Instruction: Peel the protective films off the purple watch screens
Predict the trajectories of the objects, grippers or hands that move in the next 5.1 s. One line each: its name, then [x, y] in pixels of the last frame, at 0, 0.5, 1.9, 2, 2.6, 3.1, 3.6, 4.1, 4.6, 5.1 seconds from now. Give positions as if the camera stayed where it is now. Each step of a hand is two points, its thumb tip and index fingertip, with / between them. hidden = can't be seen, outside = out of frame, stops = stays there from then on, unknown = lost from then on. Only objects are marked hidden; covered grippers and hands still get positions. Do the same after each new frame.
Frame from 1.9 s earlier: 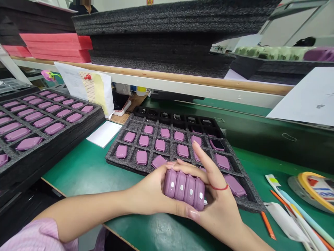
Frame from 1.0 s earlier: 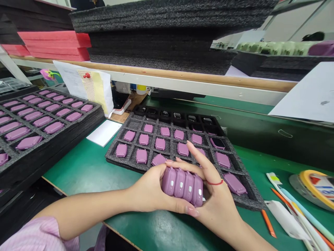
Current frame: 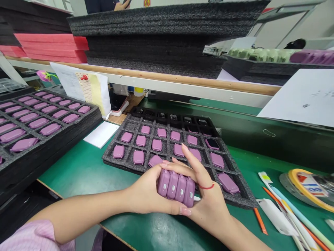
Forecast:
purple smartwatch body: [190, 192] [177, 194] [192, 198] [191, 198] [185, 194] [187, 201] [193, 195] [177, 189] [178, 191] [175, 194]
purple smartwatch body: [181, 188] [169, 191] [182, 193] [182, 192] [175, 189] [177, 197] [183, 192] [168, 186] [166, 185] [162, 186]
purple smartwatch body: [172, 185] [163, 178] [174, 185] [173, 185] [166, 188] [168, 197] [173, 191] [159, 181] [158, 179] [154, 180]
purple smartwatch body: [164, 183] [156, 175] [164, 183] [164, 183] [158, 186] [159, 197] [164, 192] [151, 175] [150, 174] [147, 175]
left hand: [197, 215]/[188, 175] [184, 173]/[176, 173] [185, 195]/[185, 172] [187, 198]/[186, 174] [193, 216]/[181, 172] [186, 216]/[188, 186] [189, 227]/[182, 162] [169, 174]/[186, 174] [169, 176]/[182, 175] [161, 170]/[185, 179]
right hand: [164, 191]/[183, 147] [161, 184]/[180, 147] [164, 192]/[185, 148] [164, 192]/[184, 149] [164, 215]/[182, 159] [192, 161]/[171, 149] [158, 199]/[177, 146] [173, 195]/[176, 171] [174, 195]/[181, 175] [166, 212]/[175, 164]

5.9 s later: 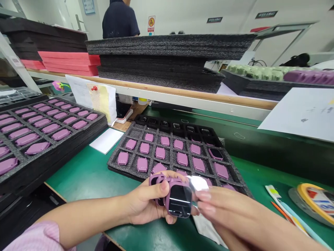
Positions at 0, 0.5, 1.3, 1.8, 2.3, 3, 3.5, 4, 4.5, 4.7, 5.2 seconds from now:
purple smartwatch body: [179, 200] [176, 197] [207, 168] [195, 166] stops
purple smartwatch body: [166, 194] [163, 192] [175, 194] [175, 192] [173, 190] [176, 198] [175, 195] [177, 197] [195, 167] stops
purple smartwatch body: [159, 188] [156, 182] [166, 189] [163, 195] [161, 194] [161, 200] [161, 200] [161, 199] [161, 184] [170, 190] [174, 193]
purple smartwatch body: [153, 182] [152, 181] [158, 183] [157, 195] [155, 196] [156, 201] [155, 202] [155, 201] [156, 191] [157, 191] [160, 195]
clear protective film: hidden hidden hidden [176, 192] [174, 189] [210, 169] [177, 195] hidden hidden hidden hidden
clear protective film: hidden hidden hidden hidden hidden hidden hidden hidden [161, 183] [171, 190] [175, 193]
left hand: [166, 181]/[184, 181] [170, 185]/[180, 181] [179, 182]/[181, 183] [173, 169]/[186, 190] [170, 165]/[180, 190] [170, 170]/[190, 191] [172, 172]/[180, 195] [174, 170]/[180, 195] [166, 167]/[173, 178] [170, 166]/[181, 186] [173, 169]/[180, 193]

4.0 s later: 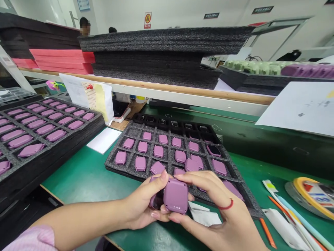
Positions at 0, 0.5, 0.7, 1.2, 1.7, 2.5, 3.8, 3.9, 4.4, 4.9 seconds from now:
purple smartwatch body: [176, 196] [193, 164] stops
purple smartwatch body: [158, 199] [158, 183] [168, 189] [171, 192] [172, 195] [173, 194] [194, 161] stops
purple smartwatch body: [152, 202] [154, 191] [155, 191] [158, 194] [157, 197] [157, 198] [174, 200] [173, 196] [172, 188] [173, 194]
clear protective film: hidden [159, 182] [169, 189] [173, 192] [211, 159] [173, 193] hidden hidden hidden hidden
clear protective film: hidden hidden hidden hidden hidden hidden [175, 200] [174, 197] [172, 187] [197, 176]
left hand: [171, 169]/[178, 194] [164, 166]/[172, 177] [168, 164]/[179, 184] [171, 167]/[178, 192] [169, 167]/[187, 189] [168, 166]/[180, 191] [180, 176]/[187, 199] [179, 177]/[181, 193] [177, 171]/[174, 180] [173, 171]/[185, 187]
right hand: [173, 203]/[176, 177] [192, 166]/[195, 156] [189, 175]/[190, 154] [180, 189]/[182, 196] [225, 172]/[232, 168] [181, 217]/[169, 206] [181, 186]/[187, 172] [171, 222]/[180, 194] [171, 204]/[178, 202] [208, 163]/[209, 175]

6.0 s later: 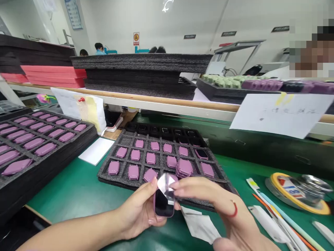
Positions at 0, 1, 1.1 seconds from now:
clear protective film: [168, 183] [164, 200] [165, 206]
left hand: [159, 175]/[174, 193] [160, 177]/[173, 200] [163, 182]/[171, 202]

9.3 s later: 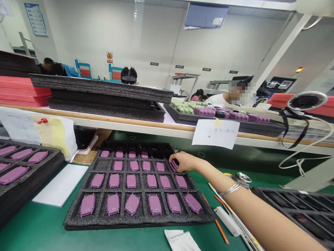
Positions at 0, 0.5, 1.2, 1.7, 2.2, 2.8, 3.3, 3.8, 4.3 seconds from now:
stack of three purple smartwatch bodies: [174, 165] [170, 186] [166, 225] [163, 226] [158, 229] [157, 236] [157, 236] [157, 234] [159, 225]
right hand: [170, 166]/[170, 163] [166, 192]/[160, 171] [153, 235]/[157, 182] [151, 237]/[155, 180] [150, 241]/[154, 177] [149, 240]/[153, 189] [148, 247]/[152, 186] [173, 195]/[160, 172] [144, 245]/[155, 173]

